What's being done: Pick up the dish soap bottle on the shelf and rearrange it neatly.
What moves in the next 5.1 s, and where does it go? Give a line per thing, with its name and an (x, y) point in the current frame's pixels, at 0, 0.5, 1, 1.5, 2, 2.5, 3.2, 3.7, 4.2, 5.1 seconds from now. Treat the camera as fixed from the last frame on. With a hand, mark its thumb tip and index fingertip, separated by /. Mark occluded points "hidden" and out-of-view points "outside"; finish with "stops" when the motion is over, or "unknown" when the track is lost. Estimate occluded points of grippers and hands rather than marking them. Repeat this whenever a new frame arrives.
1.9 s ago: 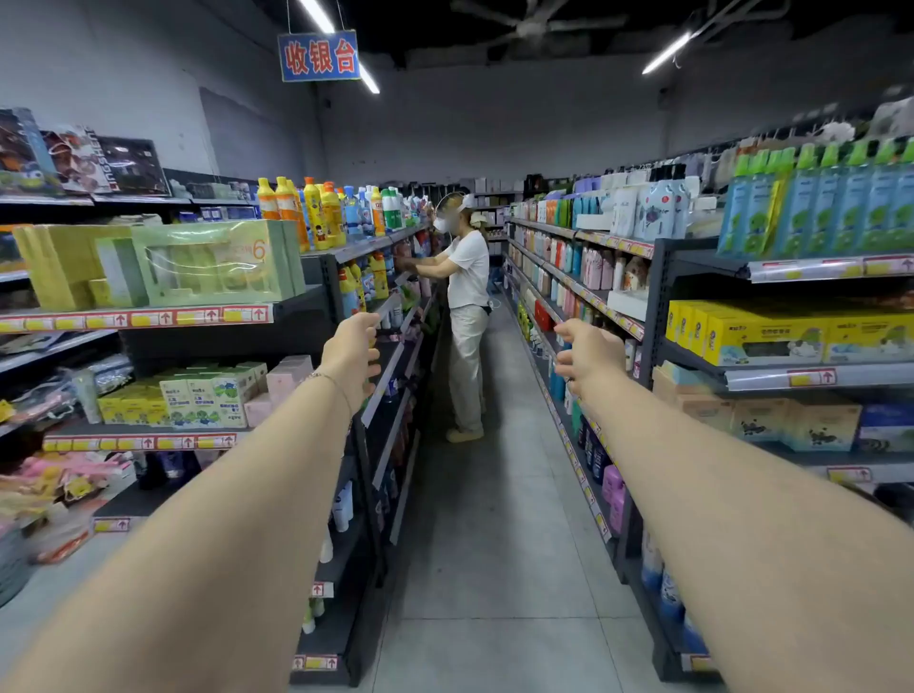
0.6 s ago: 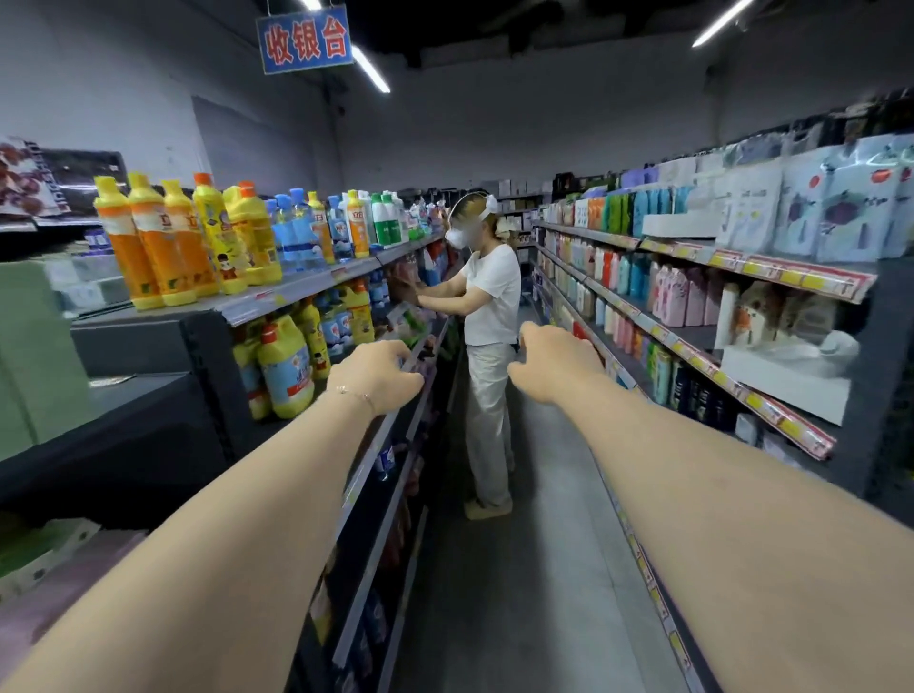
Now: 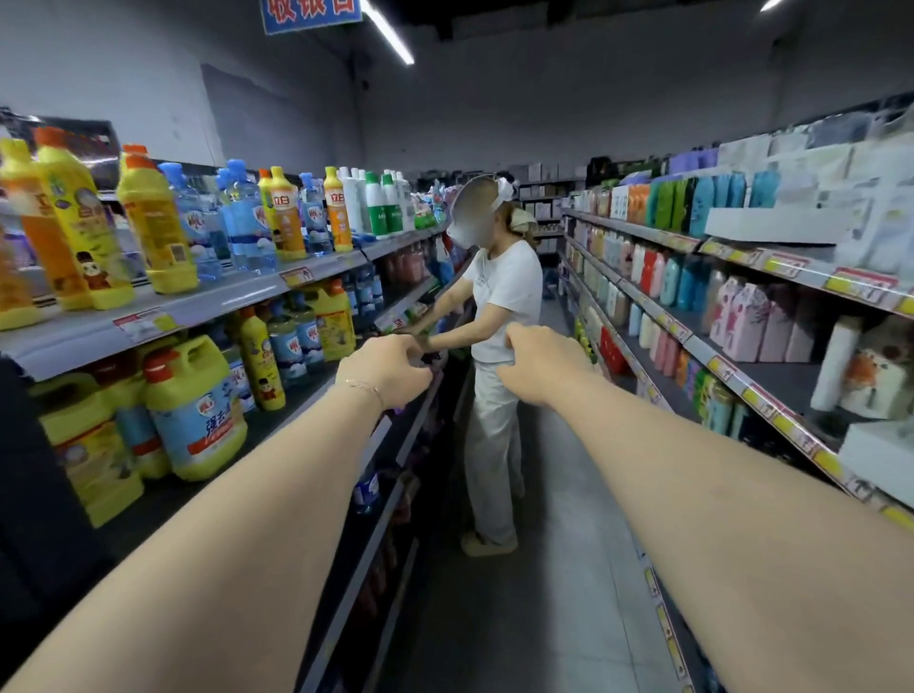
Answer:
orange dish soap bottle with yellow cap: (337, 209) (337, 209) (337, 209) (337, 209) (337, 209) (337, 208) (327, 210) (329, 209) (328, 203) (291, 194)
clear blue dish soap bottle: (313, 214) (313, 214) (313, 214) (313, 214) (313, 214) (313, 214) (312, 214) (310, 213) (310, 198) (274, 191)
left hand: (427, 365)/(425, 346) (433, 298)/(430, 288) (418, 289)/(413, 279) (402, 265)/(393, 261) (349, 232)/(343, 234) (323, 221)/(305, 225) (327, 222)/(309, 213) (329, 227)/(309, 217) (326, 214)/(311, 202) (296, 211)/(274, 198)
right hand: (513, 360)/(503, 359) (468, 289)/(473, 281) (444, 276)/(445, 270) (417, 262)/(414, 257) (374, 237)/(375, 238) (338, 219)/(346, 216) (327, 218)/(329, 213) (330, 222)/(330, 214) (327, 216)/(329, 208) (299, 207)/(290, 198)

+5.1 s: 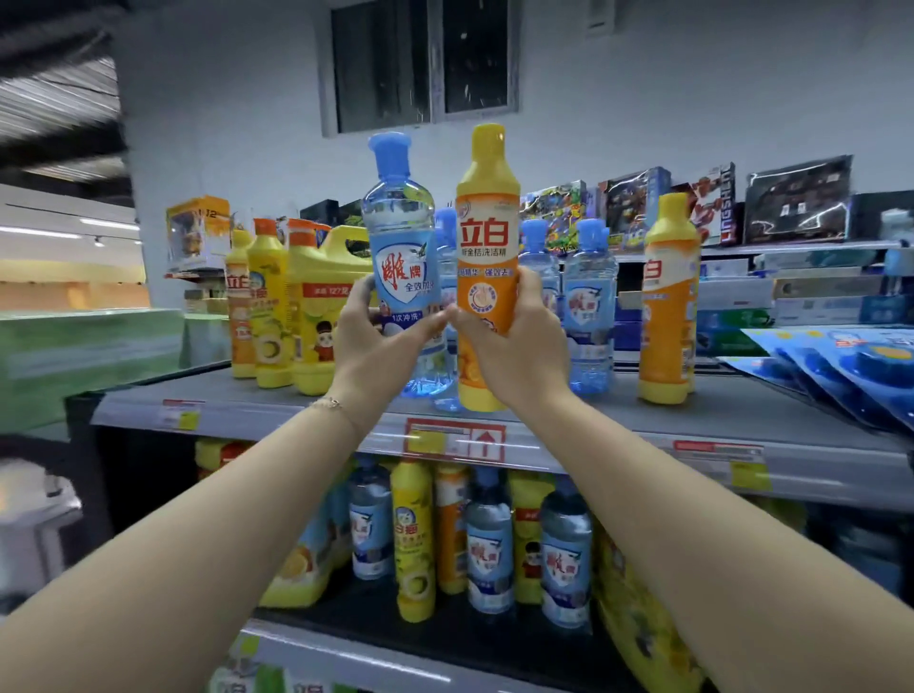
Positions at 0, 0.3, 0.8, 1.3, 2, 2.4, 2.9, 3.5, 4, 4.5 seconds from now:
orange dish soap bottle with yellow cap: (487, 267) (412, 269) (419, 276) (391, 283) (229, 276) (221, 279) (238, 302) stops
clear blue dish soap bottle: (406, 266) (350, 287) (387, 306) (389, 307) stops
slim yellow dish soap bottle with red cap: (271, 303) (271, 303) (271, 303) (271, 303) (271, 303) (271, 303) (271, 303) (262, 292) (217, 277) (357, 263)
left hand: (450, 308)/(408, 278) (379, 322)/(348, 288) (408, 335)/(385, 310) (384, 359)/(381, 324) (226, 349)/(211, 319) (226, 330)/(207, 309) (238, 353)/(218, 329) (224, 358)/(202, 334) (212, 350)/(205, 335) (349, 347)/(361, 324)
right hand: (452, 299)/(493, 276) (363, 296)/(407, 277) (367, 300)/(412, 281) (342, 307)/(387, 283) (177, 303)/(229, 281) (196, 326)/(226, 312) (235, 344)/(258, 323) (253, 333)/(297, 301) (207, 308)/(249, 289) (350, 305)/(401, 273)

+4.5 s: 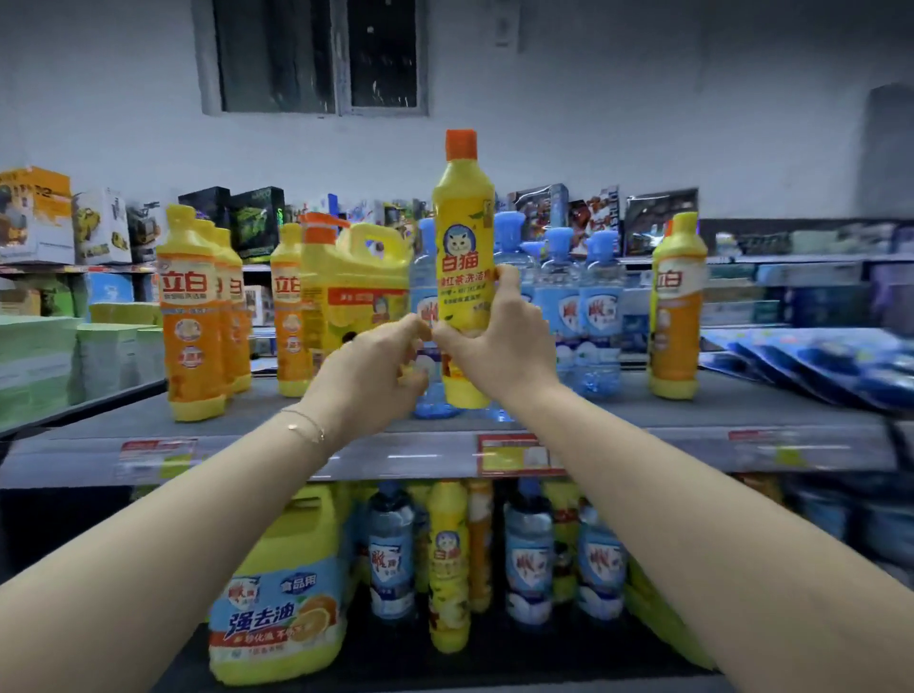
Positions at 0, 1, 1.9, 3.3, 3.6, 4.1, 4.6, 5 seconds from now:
slim yellow dish soap bottle with red cap: (464, 269) (698, 306) (647, 306) (662, 304) stops
orange dish soap bottle with yellow cap: (677, 306) (677, 306) (692, 304) (657, 296) (638, 295) (458, 288) (245, 293) (252, 305)
left hand: (423, 362)/(433, 335) (667, 376)/(648, 346) (670, 374)/(632, 341) (654, 373)/(649, 328) (649, 377)/(625, 328) (458, 375)/(437, 328) (252, 364)/(236, 323) (257, 360)/(235, 325)
right hand: (431, 315)/(481, 279) (673, 341)/(710, 309) (660, 341)/(688, 325) (626, 337)/(630, 308) (598, 329)/(616, 312) (430, 333)/(463, 300) (222, 336)/(255, 306) (240, 343)/(265, 327)

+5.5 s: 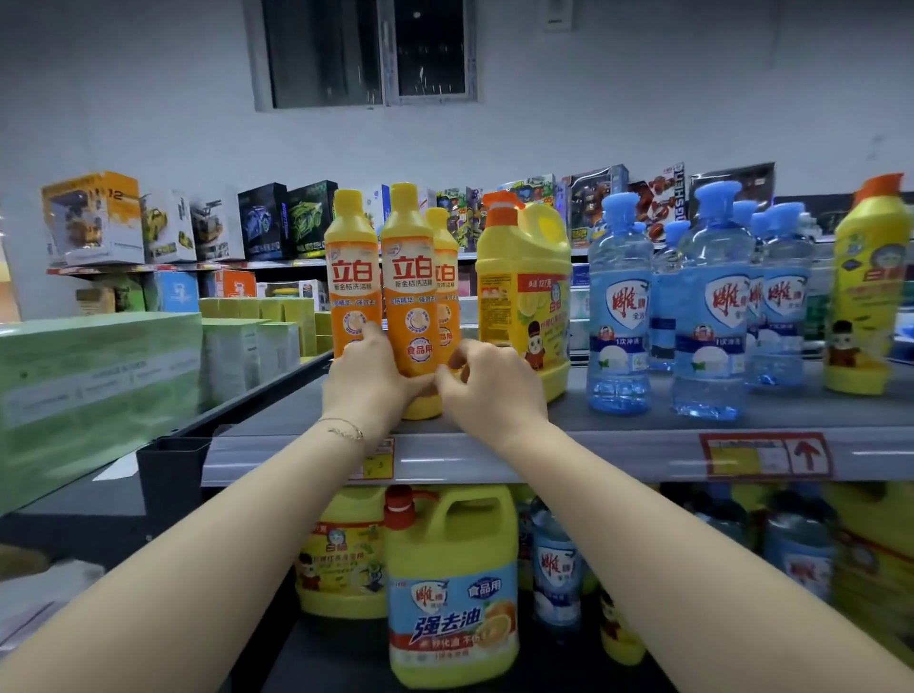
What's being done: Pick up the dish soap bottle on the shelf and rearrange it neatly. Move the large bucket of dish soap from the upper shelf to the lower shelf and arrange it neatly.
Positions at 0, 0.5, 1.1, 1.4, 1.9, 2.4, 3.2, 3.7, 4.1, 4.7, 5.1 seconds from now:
large yellow pump jug with red-striped label: (524, 297) (524, 297) (525, 303) (533, 292) (472, 275) (462, 399) (392, 576) (318, 590) (318, 578) (331, 565) (346, 555)
left hand: (440, 364)/(384, 333) (534, 328)/(485, 299) (567, 337)/(504, 312) (571, 324)/(513, 295) (525, 336)/(460, 290) (478, 447)/(448, 404) (375, 677)/(363, 611) (307, 668)/(289, 614) (287, 653)/(267, 607) (319, 608)/(291, 595) (325, 596)/(307, 572)
right hand: (439, 357)/(449, 365) (523, 348)/(522, 356) (578, 364)/(586, 362) (587, 341)/(598, 350) (532, 289)/(516, 301) (522, 405)/(516, 391) (411, 643)/(420, 582) (337, 633)/(382, 586) (326, 615)/(367, 583) (417, 566)/(459, 518) (403, 580)/(469, 509)

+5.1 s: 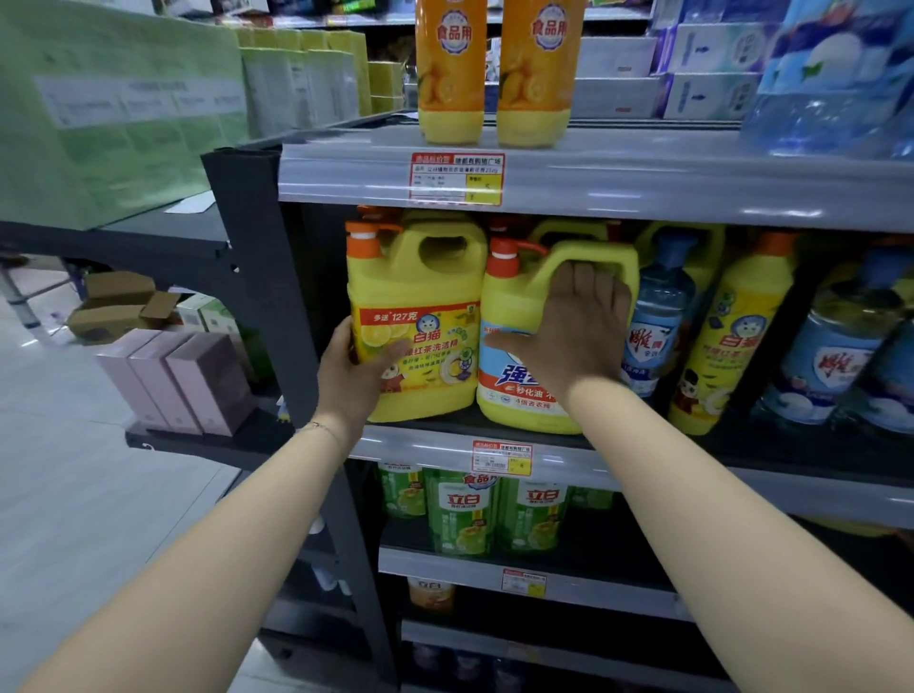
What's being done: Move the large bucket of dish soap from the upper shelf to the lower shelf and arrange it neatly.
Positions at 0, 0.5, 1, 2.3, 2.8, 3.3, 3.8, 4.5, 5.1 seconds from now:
large yellow pump jug with red-striped label: (416, 323) (420, 319) (400, 338) stops
large yellow pump jug with blue label: (554, 336) (563, 343) (563, 342) (909, 375) outside outside outside outside outside
left hand: (408, 338)/(388, 319) (446, 360)/(390, 322) (553, 359)/(517, 313) outside/(862, 334) outside outside outside outside outside
right hand: (487, 332)/(562, 272) (493, 344)/(564, 287) (568, 349)/(619, 304) outside outside outside outside outside outside

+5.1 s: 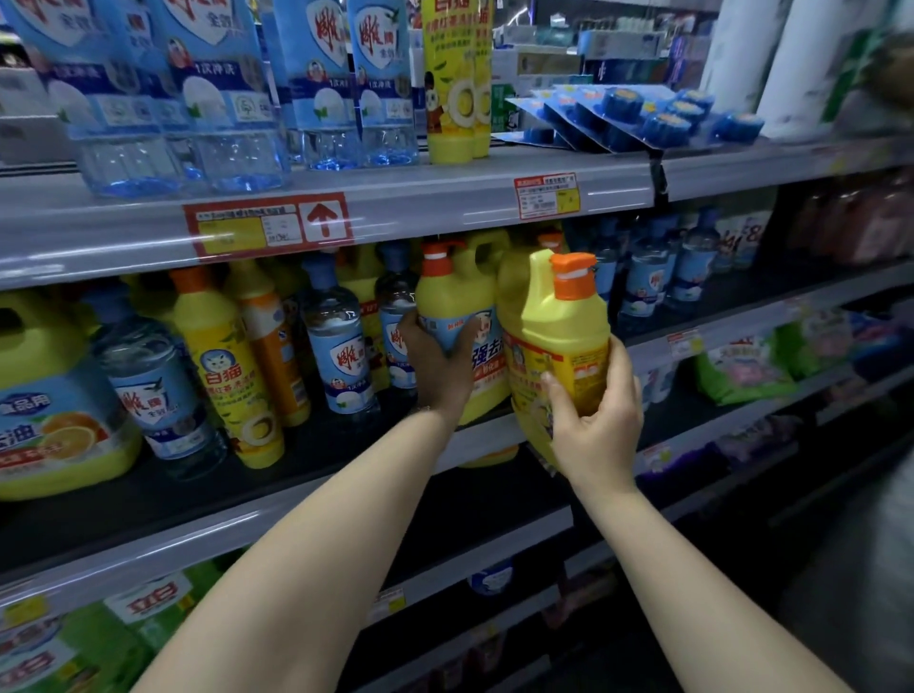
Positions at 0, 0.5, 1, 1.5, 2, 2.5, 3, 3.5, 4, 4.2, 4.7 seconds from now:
large yellow pump jug with blue label: (463, 329) (447, 327) (486, 332) stops
large yellow pump jug with red-striped label: (557, 357) (523, 352) (339, 384) outside outside outside outside stops
clear blue dish soap bottle: (157, 389) (157, 389) (157, 389) (157, 389) (157, 389) (157, 389) (157, 389) (145, 371) (166, 375) (155, 415) outside
slim yellow dish soap bottle with red cap: (228, 369) (228, 369) (228, 369) (228, 369) (228, 369) (228, 369) (228, 369) (231, 368) (228, 376) (229, 387) (133, 248)
left hand: (474, 320)/(428, 306) (459, 329)/(414, 311) (251, 360)/(285, 344) outside outside outside (96, 482)/(85, 456) (200, 397)/(108, 373) (201, 405)/(148, 397) (194, 443)/(136, 411) (38, 335)/outside
right hand: (550, 372)/(598, 333) (529, 370)/(581, 316) (370, 390)/(410, 328) (58, 435)/(77, 376) outside/(17, 384) (22, 428)/(51, 380) (172, 410)/(200, 361) (205, 403)/(244, 348) (218, 429)/(244, 362) (201, 445)/(227, 364) (85, 326)/(131, 247)

